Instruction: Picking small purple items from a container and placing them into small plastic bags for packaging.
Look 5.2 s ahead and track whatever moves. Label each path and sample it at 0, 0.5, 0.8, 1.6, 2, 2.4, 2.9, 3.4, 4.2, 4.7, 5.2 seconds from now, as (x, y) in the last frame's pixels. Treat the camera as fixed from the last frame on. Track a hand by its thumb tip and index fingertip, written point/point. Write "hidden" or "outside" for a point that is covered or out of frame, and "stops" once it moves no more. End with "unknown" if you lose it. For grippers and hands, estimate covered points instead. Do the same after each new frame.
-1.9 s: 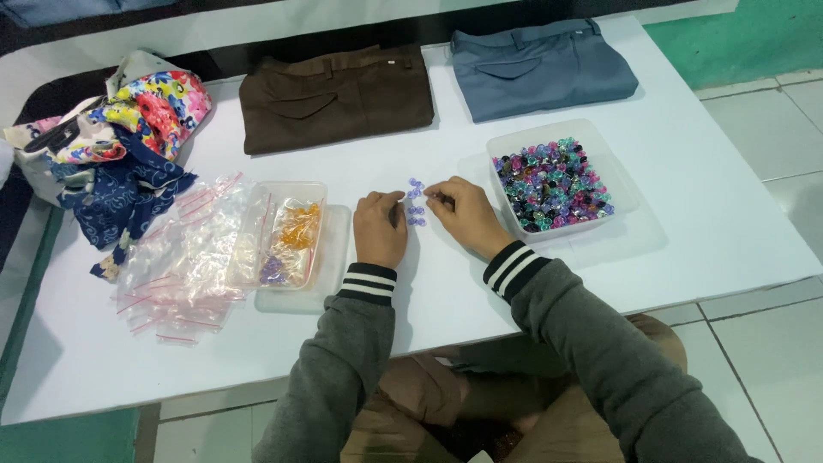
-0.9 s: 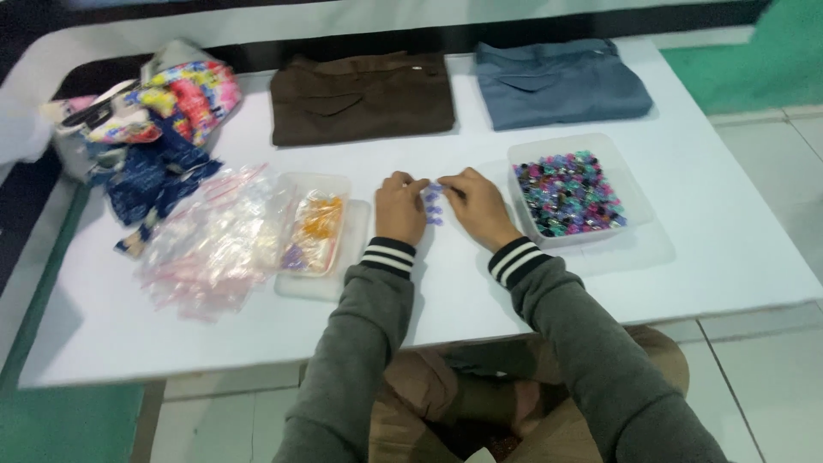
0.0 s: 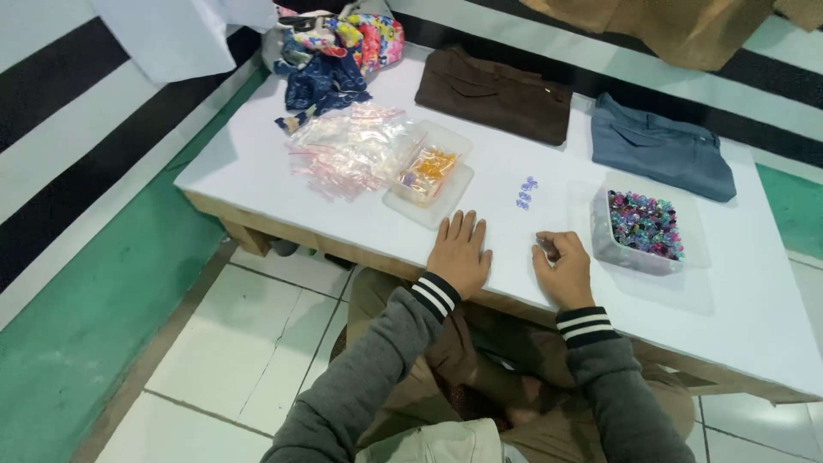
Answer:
small clear zip bag: hidden hidden hidden hidden hidden (289, 119) (516, 107) (541, 135) stops
left hand: (489, 249)/(480, 223) (481, 281)/(464, 245) (477, 286)/(461, 248) (399, 232)/(399, 219) (298, 157)/(300, 125) (278, 126)/(277, 123) (503, 126)/(500, 130) (536, 156)/(543, 153) (539, 162)/(540, 162) stops
right hand: (536, 249)/(539, 240) (540, 254)/(540, 247) (537, 257)/(541, 249) (532, 249)/(535, 240) (526, 243)/(530, 233) (526, 241)/(530, 233) (529, 192)/(536, 180) (546, 151)/(547, 147) (555, 151)/(546, 152) (554, 153)/(548, 161) (541, 150)/(541, 154)

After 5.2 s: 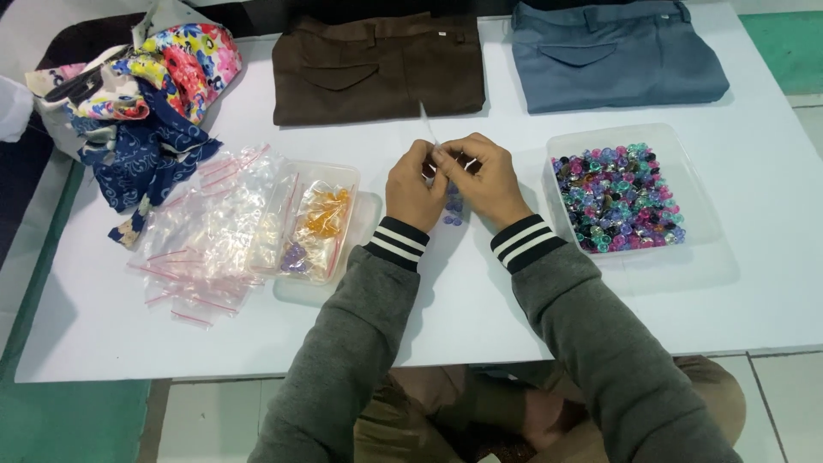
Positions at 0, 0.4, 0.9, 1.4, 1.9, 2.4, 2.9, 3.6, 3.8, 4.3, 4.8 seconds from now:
small clear zip bag: (430, 132) (433, 134) (440, 143) (449, 155) (431, 151) (432, 152) (444, 162) (431, 149) (432, 148) (437, 151) (439, 151)
small cluster of purple beads: (445, 180) (445, 180) (445, 180) (445, 180) (445, 180) (453, 183) (456, 150) hidden hidden hidden hidden
left hand: (441, 158)/(436, 158) (441, 160)/(435, 162) (437, 168)/(436, 123) (453, 177)/(457, 132) (441, 160)/(428, 123) (444, 161)/(428, 125) (456, 171)/(445, 131) (449, 153)/(423, 120) (450, 155)/(424, 121) (453, 157)/(429, 122) (460, 156)/(435, 119)
right hand: (435, 153)/(439, 153) (455, 149)/(447, 156) (456, 162)/(444, 158) (462, 156)/(451, 140) (473, 171)/(451, 160) (464, 186)/(455, 178) (457, 151)/(452, 143) (455, 196)/(452, 189) (452, 193)/(452, 188) (471, 140)/(474, 143) (467, 139)/(461, 141)

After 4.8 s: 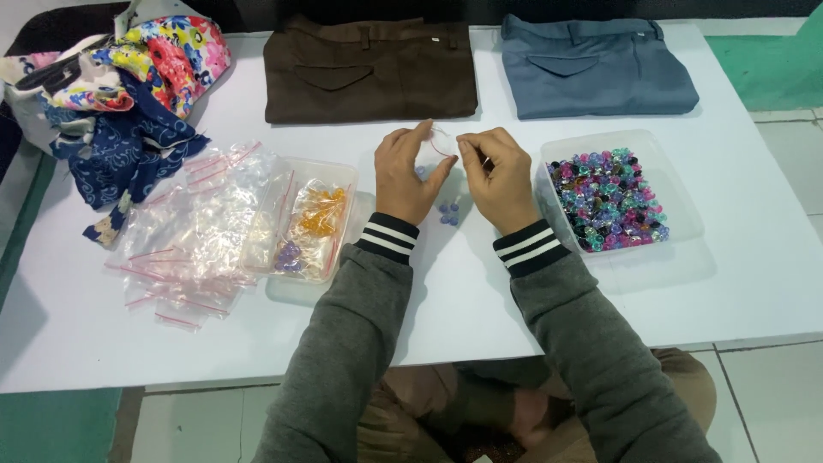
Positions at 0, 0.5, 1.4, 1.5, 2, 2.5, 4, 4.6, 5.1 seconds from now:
small clear zip bag: (435, 152) (427, 148) (427, 143) (424, 141) (433, 157) (441, 162) (453, 166) (443, 182) (413, 194)
pair of purple beads: (449, 220) (449, 220) (449, 220) (449, 220) (460, 197) (467, 206) hidden hidden hidden
left hand: (454, 157)/(431, 121) (447, 151)/(420, 119) (447, 137)/(418, 112) (438, 131)/(412, 113) (461, 155)/(433, 123) (464, 163)/(440, 131) (450, 151)/(447, 143) (417, 165)/(415, 151) (405, 190)/(403, 186)
right hand: (465, 140)/(457, 141) (452, 204)/(447, 197) (465, 157)/(463, 156) (450, 202)/(454, 177) (465, 203)/(457, 194) (483, 209)/(471, 199) (458, 155)/(453, 159) (453, 160)/(451, 161) (430, 192)/(426, 154)

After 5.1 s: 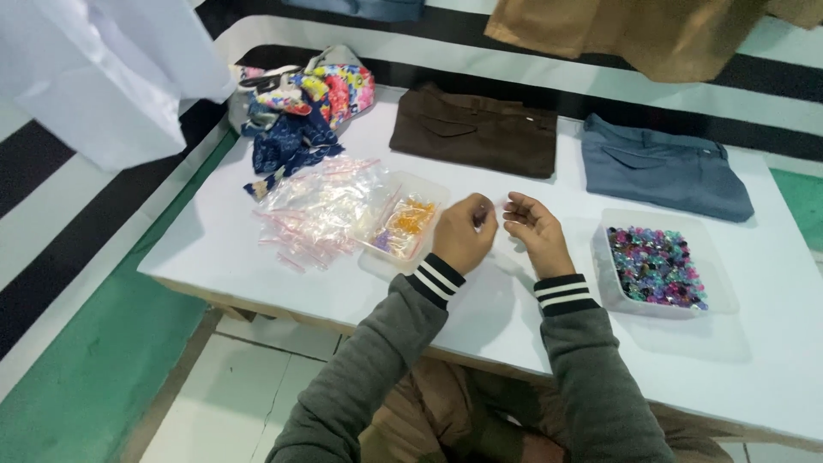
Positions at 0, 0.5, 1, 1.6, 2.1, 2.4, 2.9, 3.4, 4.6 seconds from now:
small clear zip bag: (498, 216) (501, 238) (494, 230) (435, 151) (426, 177) (418, 189) (414, 192) (423, 201) (423, 201)
left hand: (491, 214)/(490, 211) (502, 242)/(477, 207) (479, 259)/(481, 254) (406, 153)/(405, 151) (402, 168)/(400, 156) (404, 178)/(401, 165) (404, 196)/(405, 178) (374, 152)/(378, 144) (567, 248)/(569, 225)
right hand: (506, 225)/(510, 197) (510, 232)/(511, 224) (497, 211)/(494, 202) (446, 151)/(445, 147) (433, 178)/(434, 141) (431, 185)/(430, 169) (421, 188)/(431, 199) (488, 185)/(493, 206) (583, 344)/(593, 363)

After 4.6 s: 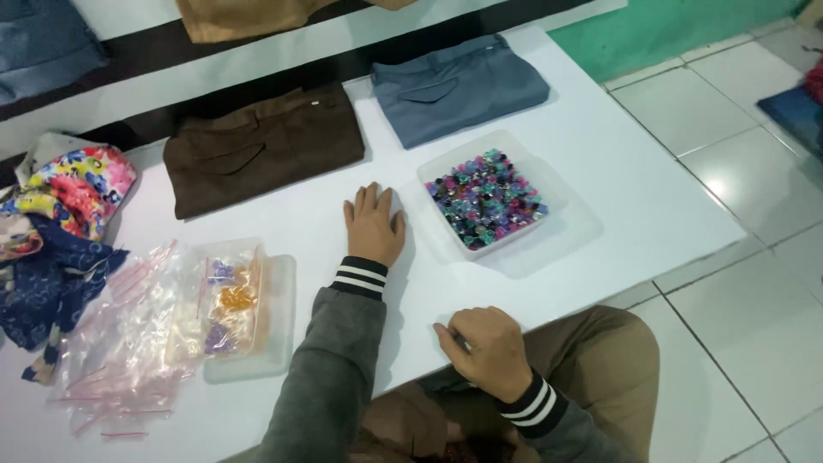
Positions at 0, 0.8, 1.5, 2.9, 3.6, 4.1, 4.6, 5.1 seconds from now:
single purple bead: hidden hidden hidden (444, 165) (419, 190) stops
left hand: (398, 215)/(388, 191) (399, 219)/(393, 199) (385, 199)/(380, 181) (428, 176)/(436, 167) (410, 192)/(428, 178) (423, 191)/(431, 174) stops
right hand: (440, 327)/(457, 340) (448, 268)/(445, 262) (477, 144)/(490, 157) (450, 166)/(445, 167) (437, 194)/(437, 196) (451, 161)/(447, 159) (459, 180)/(457, 180) (455, 191)/(453, 189)

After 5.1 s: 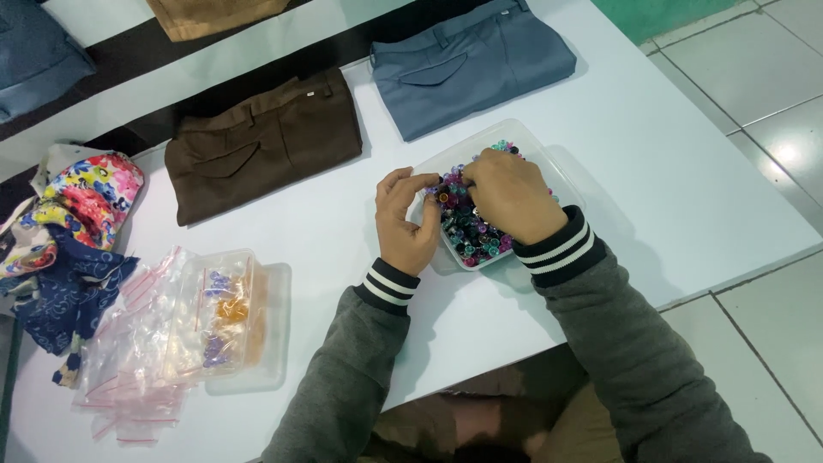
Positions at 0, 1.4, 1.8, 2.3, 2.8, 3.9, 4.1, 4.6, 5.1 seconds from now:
single purple bead: (431, 192) hidden hidden (435, 190) (435, 187) (363, 216) (346, 226) (351, 224) (357, 220)
single purple bead: hidden hidden hidden hidden hidden (373, 225) (344, 234) (353, 224) (365, 218)
left hand: (430, 193)/(439, 176) (420, 189)/(436, 175) (427, 188)/(444, 184) (433, 187)/(436, 180) (436, 187)/(437, 180) (370, 214)/(363, 208) (350, 225)/(345, 219) (356, 229)/(344, 219) (367, 259)/(362, 255)
right hand: (476, 186)/(473, 184) (455, 187)/(452, 190) (440, 191)/(430, 184) (465, 221)/(463, 213) (455, 182)/(449, 178) (380, 230)/(363, 223) (359, 235)/(349, 229) (361, 228)/(354, 215) (377, 251)/(397, 262)

